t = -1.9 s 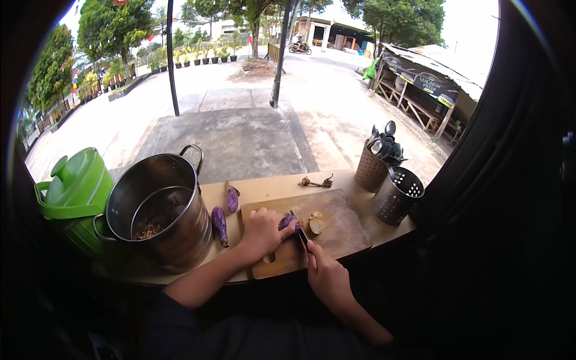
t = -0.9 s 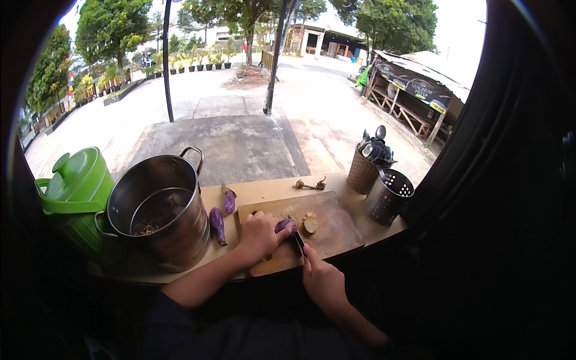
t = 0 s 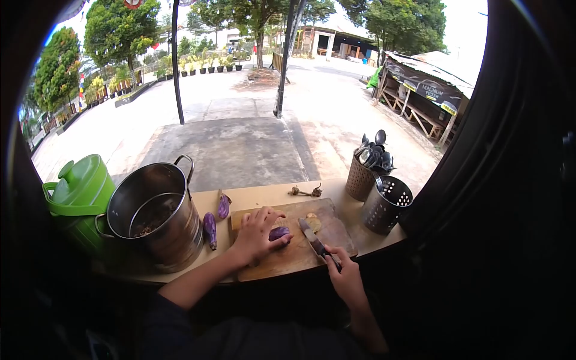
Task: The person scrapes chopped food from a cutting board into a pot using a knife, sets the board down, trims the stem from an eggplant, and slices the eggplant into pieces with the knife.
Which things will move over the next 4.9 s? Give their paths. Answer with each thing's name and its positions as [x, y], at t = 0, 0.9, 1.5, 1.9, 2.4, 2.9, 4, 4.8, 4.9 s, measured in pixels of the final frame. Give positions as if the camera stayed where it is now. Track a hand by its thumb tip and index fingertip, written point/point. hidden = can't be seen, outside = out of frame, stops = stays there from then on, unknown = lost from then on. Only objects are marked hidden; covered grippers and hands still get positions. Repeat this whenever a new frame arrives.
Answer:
black-handled kitchen knife: [316, 242] [322, 237] [297, 238] [294, 238] [291, 230] [290, 230] [290, 229] [285, 224] [285, 225]
left hand: [290, 236]/[281, 218] [286, 247]/[283, 219] [286, 239]/[273, 226] [286, 236]/[270, 227] stops
right hand: [329, 257]/[328, 248] [332, 263]/[334, 250] [305, 257]/[310, 244] [299, 260]/[302, 244] [301, 255]/[299, 239] [300, 257]/[297, 241] [299, 252]/[296, 237] [294, 247]/[294, 232] [294, 245]/[293, 231]

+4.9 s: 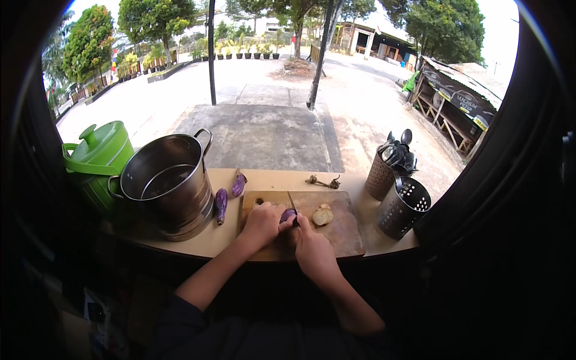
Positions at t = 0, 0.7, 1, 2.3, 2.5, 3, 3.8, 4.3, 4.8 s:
black-handled kitchen knife: [294, 211] [299, 229] [299, 230] [308, 236] [307, 237] [305, 236] [294, 207] [291, 198] [302, 226]
right hand: [300, 232]/[302, 218] [305, 244]/[305, 234] [304, 238]/[304, 230] [313, 255]/[313, 239] [313, 257]/[313, 240] [312, 259]/[311, 241] [299, 232]/[301, 215] [297, 219]/[298, 202] [311, 251]/[310, 236]

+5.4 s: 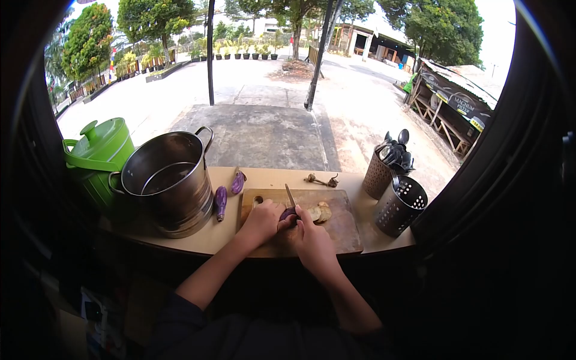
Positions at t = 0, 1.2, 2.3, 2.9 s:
black-handled kitchen knife: [292, 202] [294, 212] [298, 235] [304, 228]
right hand: [300, 225]/[300, 209] [300, 232]/[300, 220] [306, 251]/[307, 239] [308, 245]/[310, 229]

